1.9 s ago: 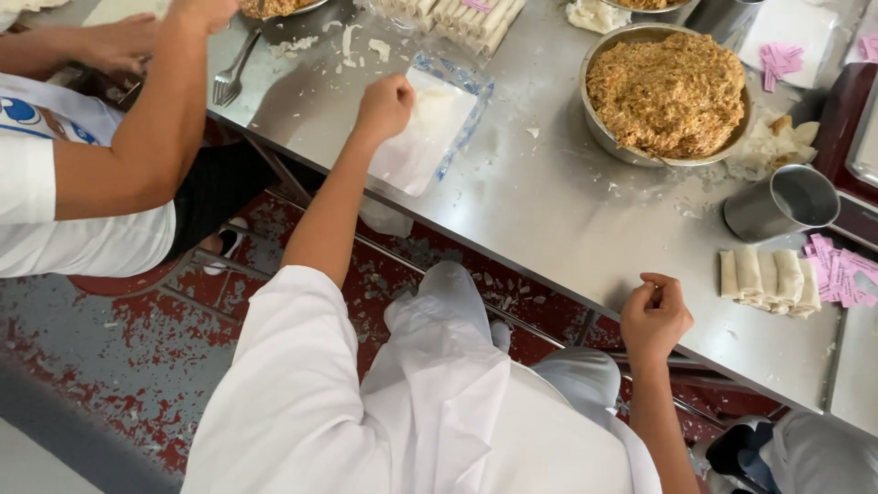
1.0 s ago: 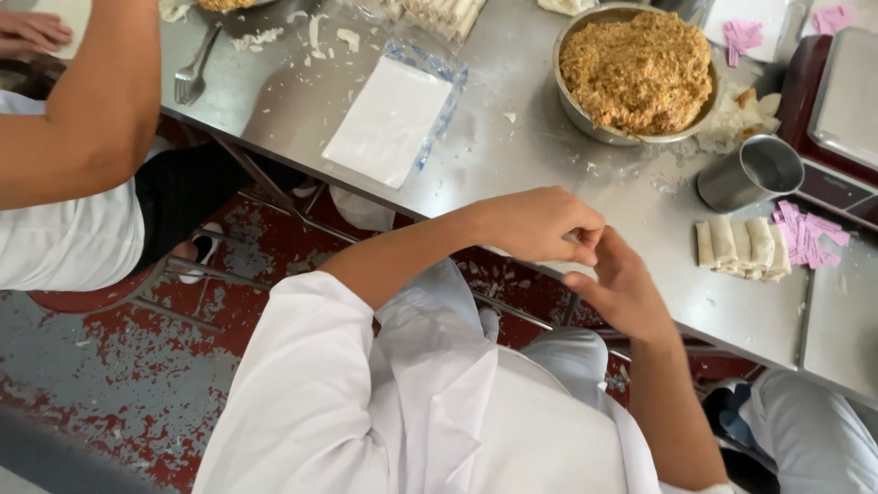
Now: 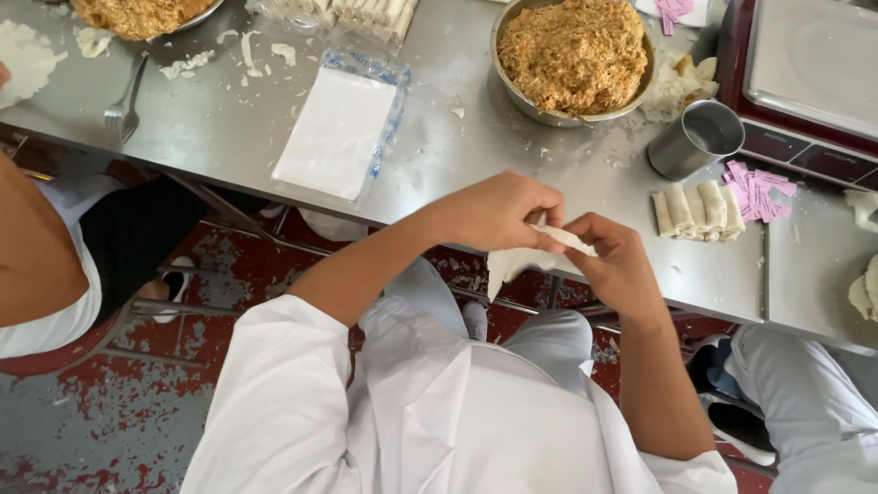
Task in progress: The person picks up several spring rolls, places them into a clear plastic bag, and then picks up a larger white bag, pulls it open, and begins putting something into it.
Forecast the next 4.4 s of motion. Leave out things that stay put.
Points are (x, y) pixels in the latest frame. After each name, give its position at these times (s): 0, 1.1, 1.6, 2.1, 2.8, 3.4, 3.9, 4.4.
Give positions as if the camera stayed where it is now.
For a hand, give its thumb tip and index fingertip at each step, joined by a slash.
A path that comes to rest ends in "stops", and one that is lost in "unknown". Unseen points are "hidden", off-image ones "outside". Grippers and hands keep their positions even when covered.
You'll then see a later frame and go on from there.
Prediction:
thin spring roll wrapper: (532, 252) (487, 218) (372, 108) stops
clear plastic bag: hidden hidden hidden hidden hidden (415, 322) (497, 197) (504, 223)
left hand: (560, 249)/(548, 235) (458, 159)/(456, 156) (293, 157)/(297, 155) (335, 201)/(339, 183) (322, 164)/(325, 175) (401, 273)/(414, 280) (525, 283)/(511, 264) (523, 275)/(514, 264)
right hand: (555, 241)/(556, 241) (514, 209)/(511, 218) (426, 185)/(418, 169) (500, 216)/(489, 214) (501, 219)/(490, 218) (460, 325)/(446, 321) (523, 260)/(524, 263) (527, 266)/(529, 281)

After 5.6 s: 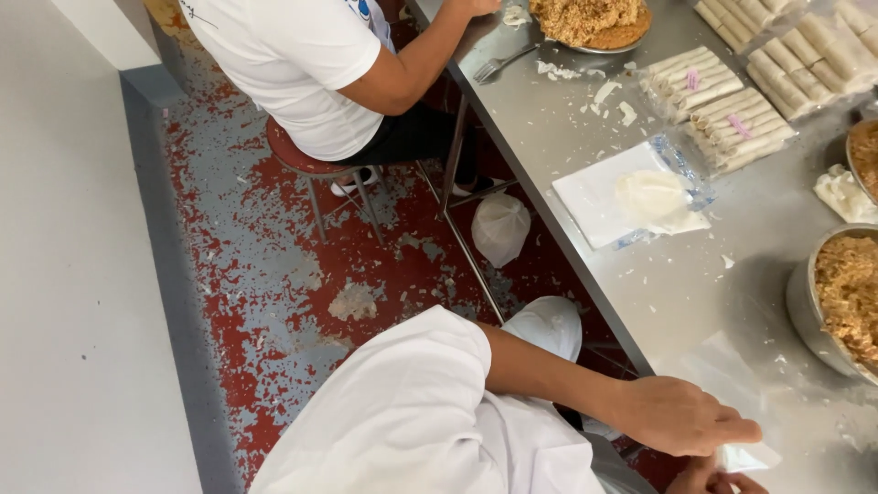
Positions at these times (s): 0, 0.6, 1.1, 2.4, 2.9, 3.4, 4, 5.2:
clear plastic bag: (720, 398) (761, 432) (794, 447) (807, 493) outside outside (791, 466) (751, 378)
left hand: (711, 438)/(736, 439) (706, 471)/(727, 488) outside outside outside (748, 439)/(752, 406) (759, 397)/(730, 400) (731, 341)/(750, 337)
right hand: (705, 446)/(724, 467) (768, 479)/(735, 460) (794, 485)/(757, 440) (816, 483)/(861, 465) outside outside outside/(846, 478) outside

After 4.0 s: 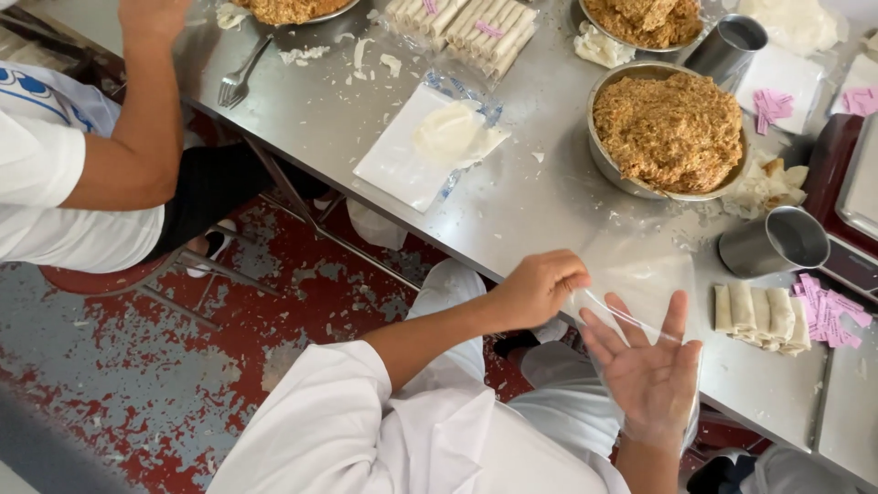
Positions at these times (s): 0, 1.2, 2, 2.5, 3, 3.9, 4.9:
clear plastic bag: (639, 313) (599, 249) (586, 230) stops
bunch of spring rolls: hidden (786, 309) (639, 278) (632, 292) (647, 295) (630, 288) (629, 282)
left hand: (588, 275)/(573, 288) (561, 230)/(571, 218) (650, 280)/(658, 289) (650, 270)/(665, 286) (660, 271)/(685, 274) (654, 294)/(653, 280) (656, 281)/(655, 271)
right hand: (698, 346)/(678, 296) (773, 320)/(793, 332) (729, 302)/(755, 313) (776, 305)/(764, 314) (667, 311)/(678, 291) (730, 306)/(731, 318) (715, 307)/(743, 304)

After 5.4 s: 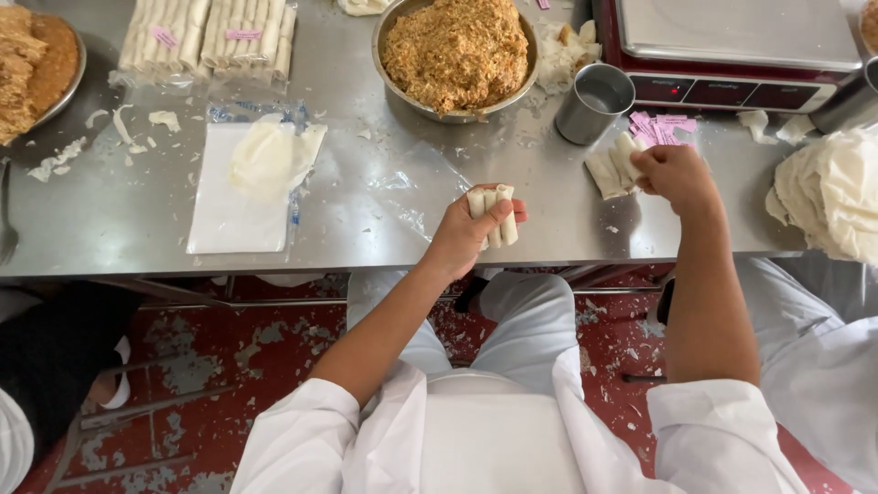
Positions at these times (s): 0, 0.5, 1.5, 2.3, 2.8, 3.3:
clear plastic bag: (417, 189) (417, 189) (436, 199) (455, 205) (465, 218) (517, 221)
bunch of spring rolls: (492, 217) (507, 214) (555, 233) (482, 235) (489, 235) (517, 216)
left hand: (512, 202)/(510, 191) (521, 199)/(516, 194) (475, 243)/(475, 243) (517, 260)/(517, 265) (530, 265)/(530, 270) (549, 282)/(548, 286)
right hand: (634, 159)/(635, 169) (523, 220)/(537, 187) (576, 241)/(561, 214) (505, 269)/(518, 230) (528, 240)/(535, 208) (522, 231)/(545, 200)

